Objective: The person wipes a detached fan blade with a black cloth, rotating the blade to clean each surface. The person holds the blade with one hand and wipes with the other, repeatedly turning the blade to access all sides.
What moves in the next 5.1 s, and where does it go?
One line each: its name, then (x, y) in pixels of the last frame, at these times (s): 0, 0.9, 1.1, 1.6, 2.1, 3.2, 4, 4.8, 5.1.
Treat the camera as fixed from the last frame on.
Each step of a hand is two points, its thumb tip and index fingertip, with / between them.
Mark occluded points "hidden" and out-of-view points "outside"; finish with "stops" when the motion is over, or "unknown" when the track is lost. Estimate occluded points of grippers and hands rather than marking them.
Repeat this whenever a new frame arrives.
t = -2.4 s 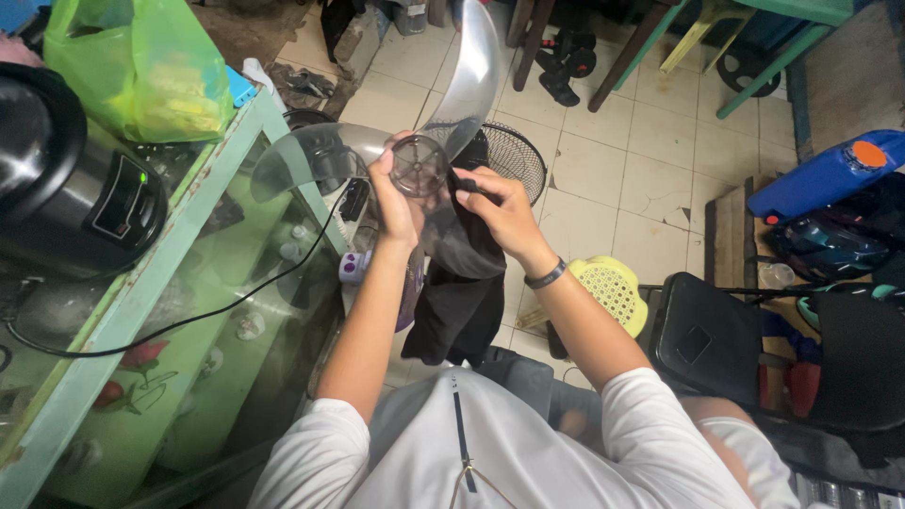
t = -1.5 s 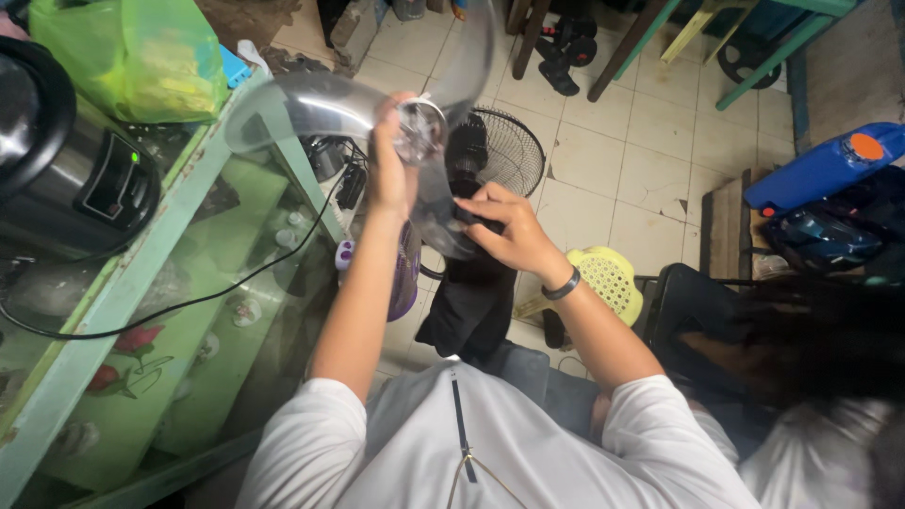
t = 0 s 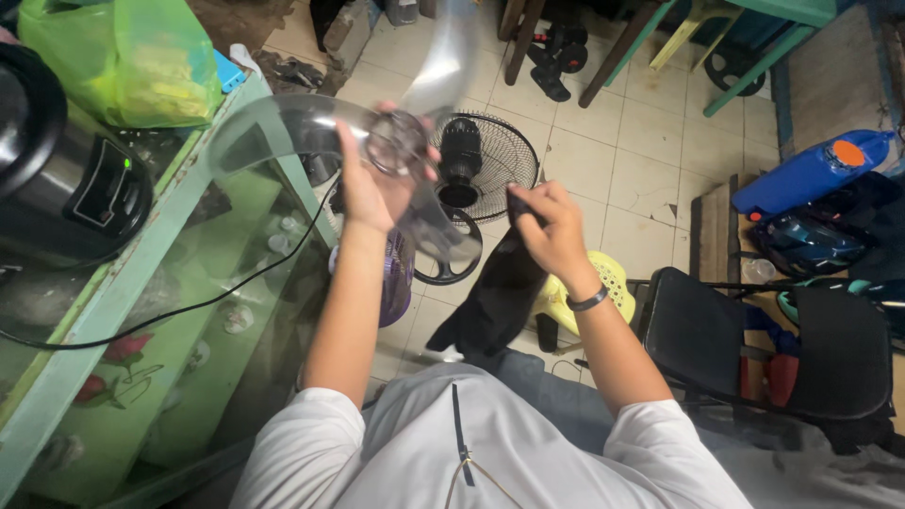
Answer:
translucent gray fan blade: (394, 143) (448, 190) (449, 200) (426, 184) (422, 182) (413, 183) (428, 193) (424, 210) (429, 211)
black cloth: (495, 290) (451, 306) (441, 304) (449, 298) (461, 300) (460, 302) (459, 298) (461, 285) (461, 295)
left hand: (332, 123)/(389, 104) (461, 198)/(445, 159) (460, 207)/(441, 167) (440, 199)/(419, 154) (446, 198)/(438, 154) (430, 201)/(416, 158) (448, 210)/(448, 170) (445, 227)/(441, 185) (449, 230)/(444, 188)
right hand: (523, 215)/(512, 188) (461, 219)/(452, 192) (465, 208)/(451, 190) (498, 215)/(501, 178) (489, 204)/(497, 166) (477, 222)/(471, 187) (468, 197)/(470, 175) (480, 206)/(489, 192) (472, 211)/(480, 197)

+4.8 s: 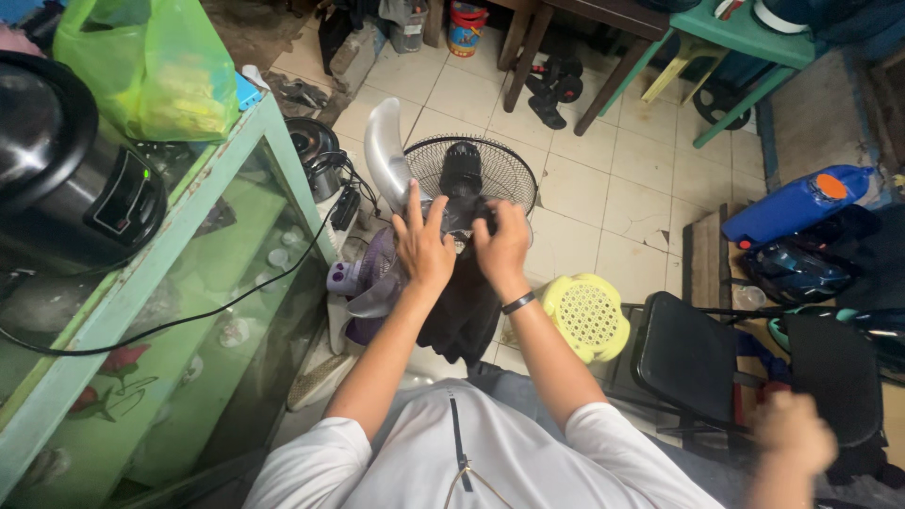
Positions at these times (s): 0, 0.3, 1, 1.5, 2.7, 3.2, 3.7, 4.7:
translucent gray fan blade: (427, 223) (432, 225) (431, 223) (427, 224) (425, 226) (400, 217) (427, 225) (428, 228)
left hand: (447, 241)/(445, 199) (450, 243)/(447, 203) (448, 242)/(446, 203) (445, 242)/(442, 201) (439, 244)/(438, 206) (418, 229)/(405, 194) (445, 242)/(438, 207) (448, 245)/(442, 210)
right hand: (481, 220)/(490, 208) (473, 226)/(482, 212) (471, 228)/(479, 213) (486, 212)/(494, 201) (453, 226)/(456, 211) (501, 206)/(509, 196) (465, 217)/(471, 204) (457, 232)/(461, 217)

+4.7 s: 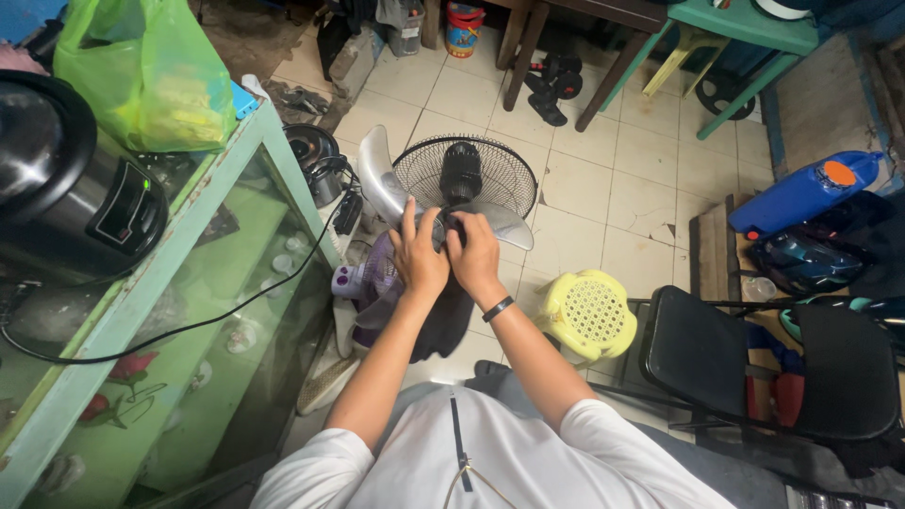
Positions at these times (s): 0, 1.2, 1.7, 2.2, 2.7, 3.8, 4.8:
translucent gray fan blade: (423, 228) (429, 229) (436, 233) (436, 232) (441, 245) (427, 250) (417, 235)
black cloth: (445, 305) (450, 291) (471, 301) (458, 292) (462, 320) (460, 311) (455, 297)
left hand: (444, 244)/(436, 210) (436, 250)/(443, 211) (443, 258)/(455, 221) (446, 259)/(459, 231) (448, 281)/(466, 245) (438, 276)/(445, 242) (437, 250)/(426, 215)
right hand: (451, 230)/(455, 215) (484, 221)/(489, 210) (483, 209)/(489, 200) (456, 218)/(456, 203) (460, 226)/(467, 218) (476, 239)/(482, 234) (471, 233)/(475, 220)

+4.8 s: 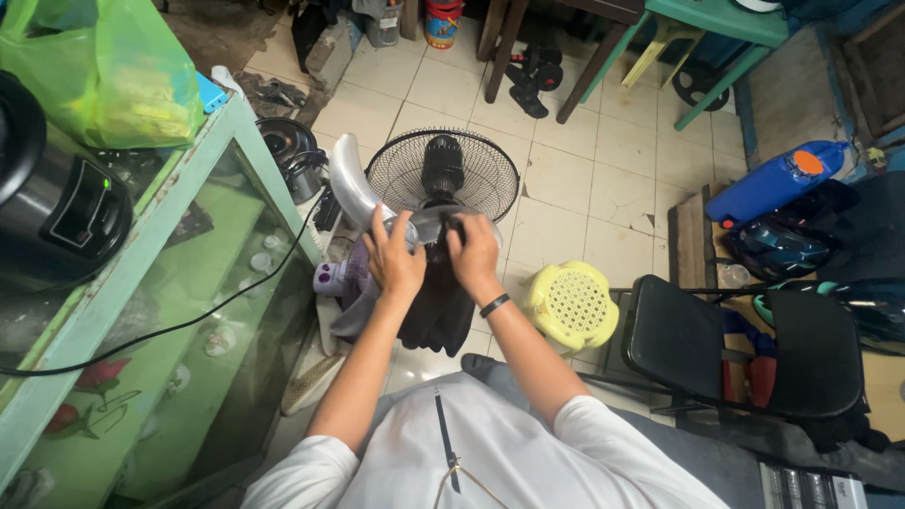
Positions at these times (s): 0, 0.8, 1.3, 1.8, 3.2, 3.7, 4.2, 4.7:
translucent gray fan blade: (399, 232) (395, 231) (399, 231) (399, 232) (400, 228) (409, 238) (377, 231) (423, 258)
black cloth: (438, 294) (439, 300) (438, 299) (438, 303) (442, 298) (445, 310) (463, 297) (491, 290)
left hand: (420, 247)/(407, 212) (415, 246)/(403, 212) (419, 246)/(407, 211) (416, 244)/(406, 209) (420, 243)/(406, 210) (423, 252)/(418, 215) (394, 243)/(387, 206) (433, 280)/(445, 245)
right hand: (453, 230)/(457, 216) (461, 216)/(469, 208) (456, 221)/(463, 213) (435, 230)/(440, 223) (459, 215)/(467, 206) (436, 245)/(440, 229) (516, 217)/(518, 217) (510, 226)/(517, 224)

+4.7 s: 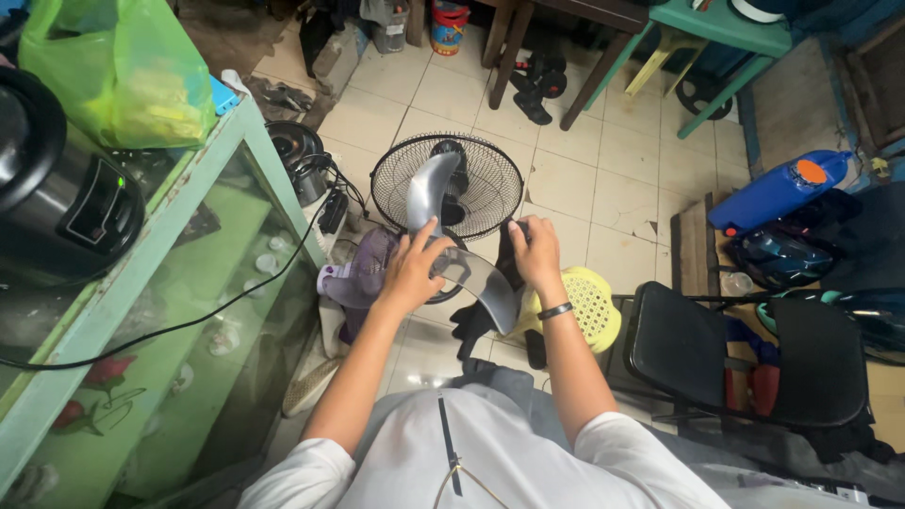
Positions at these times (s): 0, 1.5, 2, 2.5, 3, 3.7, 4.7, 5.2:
translucent gray fan blade: (428, 257) (444, 253) (436, 250) (416, 257) (436, 262) (446, 277) (448, 259) (435, 251)
black cloth: (495, 290) (453, 267) (425, 294) (483, 254) (464, 294) (433, 313) (473, 255) (475, 246)
left hand: (438, 279)/(450, 244) (458, 298)/(459, 265) (438, 256)/(438, 251) (422, 266)/(420, 259) (446, 264)/(447, 248) (459, 280)/(451, 274) (439, 281)/(421, 277) (435, 255)/(438, 248)
right hand: (515, 226)/(522, 224) (463, 216)/(455, 224) (465, 206)/(453, 208) (538, 169)/(521, 169) (483, 204)/(459, 199) (450, 251)/(443, 262) (510, 183)/(498, 195) (517, 189)/(497, 197)

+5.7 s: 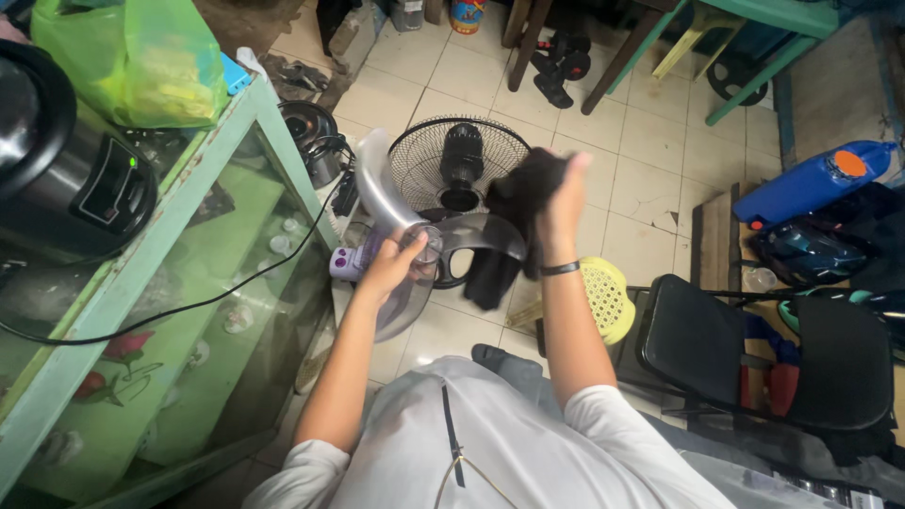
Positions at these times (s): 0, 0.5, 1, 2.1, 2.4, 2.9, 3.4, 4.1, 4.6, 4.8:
translucent gray fan blade: (419, 243) (433, 240) (398, 261) (419, 207) (424, 209) (426, 220) stops
black cloth: (515, 212) (469, 280) (445, 293) (451, 278) (454, 289) stops
left hand: (425, 237)/(426, 229) (444, 251)/(444, 236) (394, 250)/(403, 249) (405, 200)/(410, 177) (420, 207)/(423, 181) (427, 218)/(429, 199) (423, 218)/(425, 198) (420, 219)/(423, 200) (411, 216)/(414, 196) (419, 223)/(422, 205)
right hand: (587, 157)/(545, 152) (447, 219)/(457, 223) (429, 254)/(449, 238) (478, 210)/(485, 199) (458, 225)/(459, 210) (448, 239)/(449, 224) (442, 244)/(443, 227) (435, 230)/(444, 217) (431, 237)/(440, 229) (441, 221)/(452, 214)

